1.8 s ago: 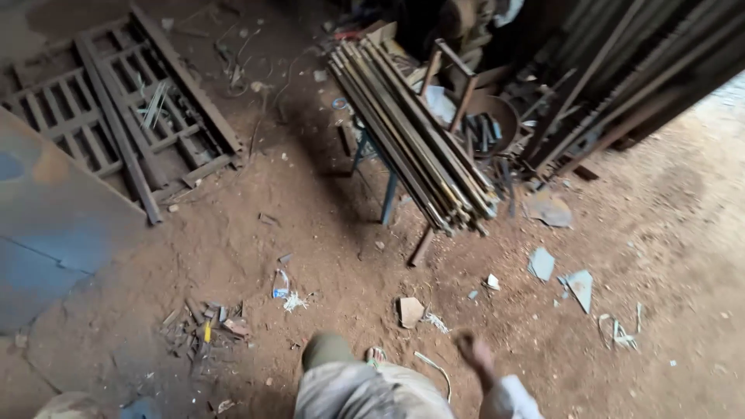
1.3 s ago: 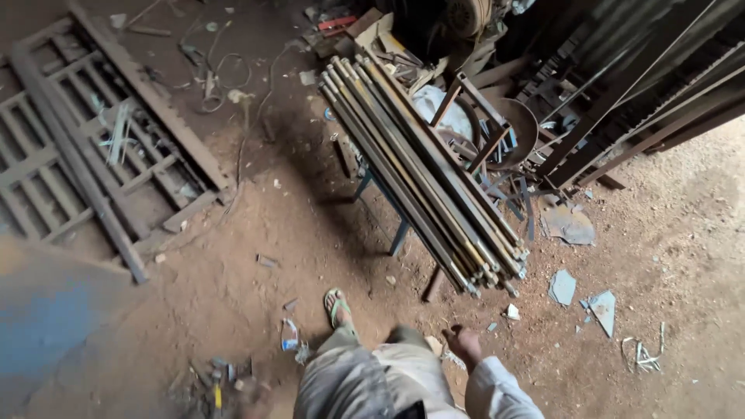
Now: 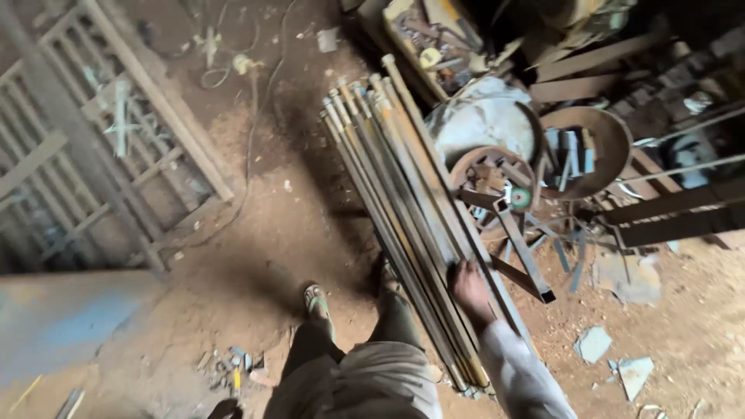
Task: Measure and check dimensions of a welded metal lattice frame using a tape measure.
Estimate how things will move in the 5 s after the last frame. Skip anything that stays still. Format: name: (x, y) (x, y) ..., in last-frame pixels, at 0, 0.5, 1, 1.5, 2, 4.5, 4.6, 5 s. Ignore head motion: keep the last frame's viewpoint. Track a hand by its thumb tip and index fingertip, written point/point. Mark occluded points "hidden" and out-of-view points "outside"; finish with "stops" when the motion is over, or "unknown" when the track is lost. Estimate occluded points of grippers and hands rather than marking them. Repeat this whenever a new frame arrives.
long square steel bar with ring ends: (436, 239) (413, 282) (382, 387) outside outside outside outside outside
left hand: (249, 411)/(247, 397) (418, 275)/(424, 304) (271, 293)/(364, 282) (412, 393)/(430, 411) outside outside outside outside
right hand: (463, 273)/(466, 267) (440, 412)/(470, 399) outside unknown

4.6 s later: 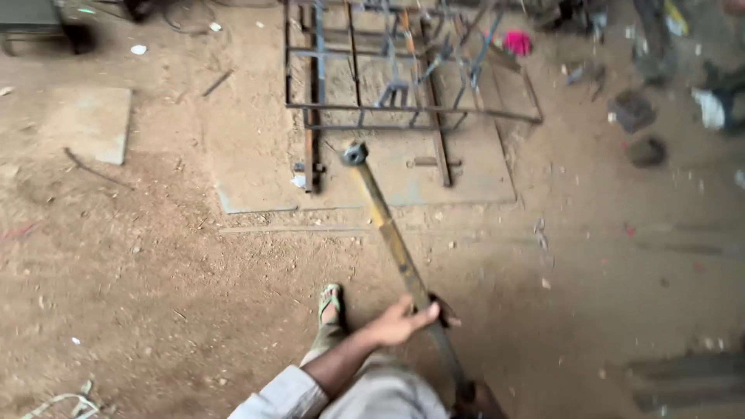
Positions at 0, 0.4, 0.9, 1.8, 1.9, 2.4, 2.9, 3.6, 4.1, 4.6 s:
long square steel bar with ring ends: (412, 279) (407, 187) (430, 110) (434, 24) (423, 13) outside outside (385, 20) (382, 32) (383, 32)
left hand: (434, 313)/(431, 302) (422, 184)/(427, 200) (440, 88)/(445, 109) (434, 3)/(426, 16) (421, 8)/(414, 15) (377, 15)/(372, 18) (391, 59)/(390, 65) (404, 102)/(394, 108) (399, 94)/(393, 103) (397, 94)/(391, 103)
right hand: (445, 404)/(453, 401) (428, 307)/(439, 315) (463, 224)/(474, 226) (462, 134)/(471, 141) (445, 104)/(452, 111) (389, 57)/(394, 63) (398, 74)/(402, 80) (436, 97)/(434, 104) (451, 108)/(450, 118) (448, 100)/(447, 111)

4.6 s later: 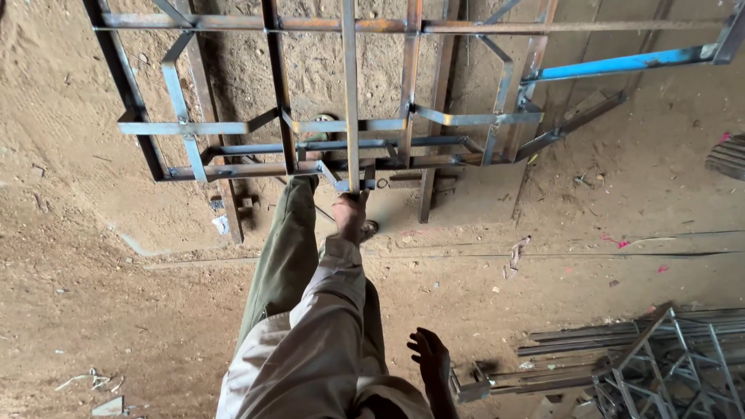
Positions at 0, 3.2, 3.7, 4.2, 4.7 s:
long square steel bar with ring ends: (350, 64) (327, 26) stops
left hand: (368, 187)/(356, 195) outside/(731, 161) outside unknown
right hand: (419, 330)/(418, 324) outside outside outside unknown

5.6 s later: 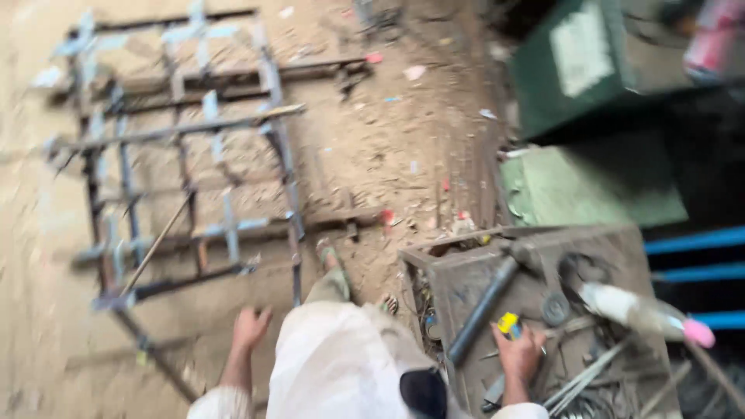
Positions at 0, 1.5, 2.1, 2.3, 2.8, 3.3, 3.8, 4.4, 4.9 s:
yellow and black tape measure: (510, 326) (395, 275) (449, 256) (430, 252) (295, 96) (281, 46) (245, 126) (276, 162) (274, 166)
left hand: (270, 305)/(264, 306) (390, 252)/(383, 265) (436, 238)/(433, 249) (416, 231)/(415, 243) (283, 75)/(278, 87) (273, 27)/(253, 37) (253, 115)/(246, 116) (275, 154)/(274, 155) (273, 153)/(270, 153)
right hand: (492, 322)/(521, 322) (273, 54)/(277, 58) (279, 108)/(282, 115) (278, 84)/(284, 88) (282, 37)/(278, 48) (277, 38)/(277, 38) outside (258, 47)/(260, 53) (263, 53)/(267, 55)

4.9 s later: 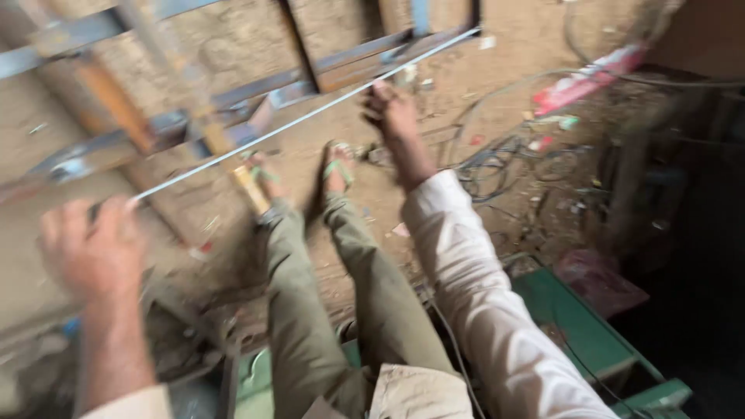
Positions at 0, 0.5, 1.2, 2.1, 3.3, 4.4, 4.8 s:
yellow and black tape measure: (107, 213) (94, 187) (97, 181) (86, 174) (146, 232) (304, 307) (303, 295)
left hand: (132, 213)/(128, 210) (123, 184)/(112, 187) (124, 180)/(115, 181) (116, 171)/(105, 175) (155, 220)/(151, 218) (302, 298)/(301, 293) (306, 285)/(306, 281)
right hand: (384, 80)/(381, 87) (346, 136)/(340, 143) (192, 233)/(205, 223) (267, 158)/(260, 165) (342, 112)/(322, 116) (290, 298)/(303, 289) (295, 278)/(303, 264)

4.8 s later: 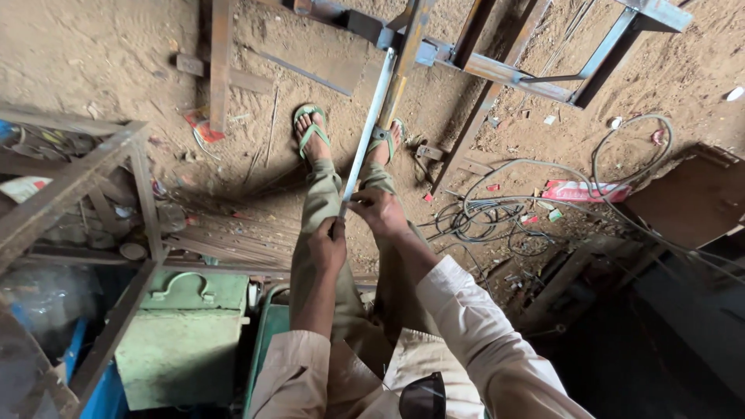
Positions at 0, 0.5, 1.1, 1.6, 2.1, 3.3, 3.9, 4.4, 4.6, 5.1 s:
long square steel bar with ring ends: (409, 52) (409, 52) (419, 42) (417, 36) (426, 21) stops
yellow and black tape measure: (336, 228) (337, 230) (337, 228) (336, 227) (325, 231) (298, 21) (284, 11) (297, 1) (288, 8) (290, 12)
left hand: (340, 220)/(339, 218) (342, 220)/(341, 219) (343, 215)/(341, 212) (341, 215)/(338, 214) (329, 221)/(328, 220) (296, 46)/(301, 37) (305, 25)/(296, 17) (314, 27)/(307, 17) (307, 28)/(298, 19) (310, 28)/(295, 23)
right hand: (347, 208)/(354, 200) (374, 203)/(376, 197) outside outside (451, 30)/(453, 24) (535, 94)/(524, 85) (514, 107)/(503, 107) (423, 148)/(415, 145) (424, 120)/(418, 131) (423, 104)/(431, 116)

